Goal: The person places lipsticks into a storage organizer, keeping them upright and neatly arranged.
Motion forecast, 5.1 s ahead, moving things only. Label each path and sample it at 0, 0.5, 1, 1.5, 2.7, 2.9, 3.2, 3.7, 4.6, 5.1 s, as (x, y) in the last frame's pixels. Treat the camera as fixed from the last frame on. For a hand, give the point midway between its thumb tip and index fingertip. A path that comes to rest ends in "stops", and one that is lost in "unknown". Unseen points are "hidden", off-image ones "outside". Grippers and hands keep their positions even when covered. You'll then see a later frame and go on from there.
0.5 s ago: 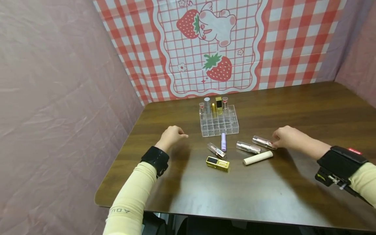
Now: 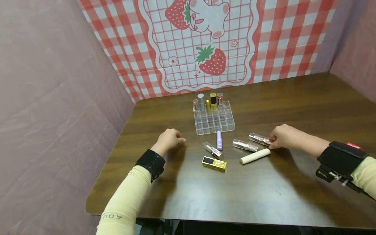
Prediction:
clear-capped rose-gold lipstick: (260, 139) (261, 139) (261, 139) (259, 131) (214, 116) (209, 117) (204, 120) (203, 121) (198, 107) (204, 94)
left hand: (187, 139) (188, 140) (188, 140) (189, 137) (204, 121) (205, 121) (203, 125) (204, 126) (197, 110) (203, 96)
right hand: (273, 145) (273, 144) (273, 144) (272, 135) (227, 115) (223, 116) (217, 119) (215, 121) (234, 116) unknown

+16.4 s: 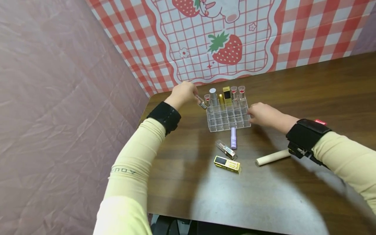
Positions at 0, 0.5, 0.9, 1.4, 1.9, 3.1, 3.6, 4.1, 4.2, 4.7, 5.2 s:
clear-capped silver lipstick: (201, 102) (205, 105) (208, 106) stops
left hand: (202, 102) (206, 104) (208, 103) (209, 104) (211, 105) (211, 104) (214, 105) (209, 92) (206, 88) (182, 93) (188, 117)

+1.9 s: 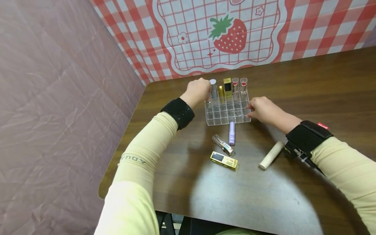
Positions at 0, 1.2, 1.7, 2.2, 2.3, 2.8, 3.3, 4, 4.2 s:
left hand: (210, 97) (210, 97) (214, 98) (210, 83) (206, 79) (180, 83) (186, 111) (210, 133) (209, 132)
right hand: (250, 113) (250, 113) (250, 114) (250, 114) (250, 114) (251, 112) (253, 115) (226, 154) (224, 153)

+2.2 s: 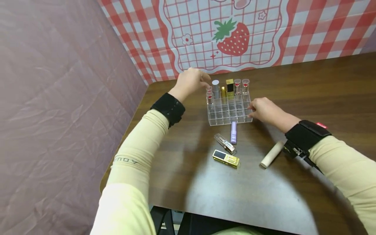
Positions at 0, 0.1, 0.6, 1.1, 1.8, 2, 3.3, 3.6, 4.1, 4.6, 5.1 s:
clear-capped rose-gold lipstick: (225, 144) (225, 144) (225, 144) (225, 144) (222, 143) (222, 143) (218, 124) (215, 111) (216, 98) (219, 98) (223, 103)
left hand: (213, 83) (210, 79) (185, 82) (190, 109) (213, 131) (212, 131) (206, 124) (206, 117) (205, 106) (208, 100) (217, 97)
right hand: (252, 114) (251, 114) (253, 112) (255, 115) (228, 152) (227, 151) (229, 133) (222, 119) (220, 105) (223, 104) (226, 108)

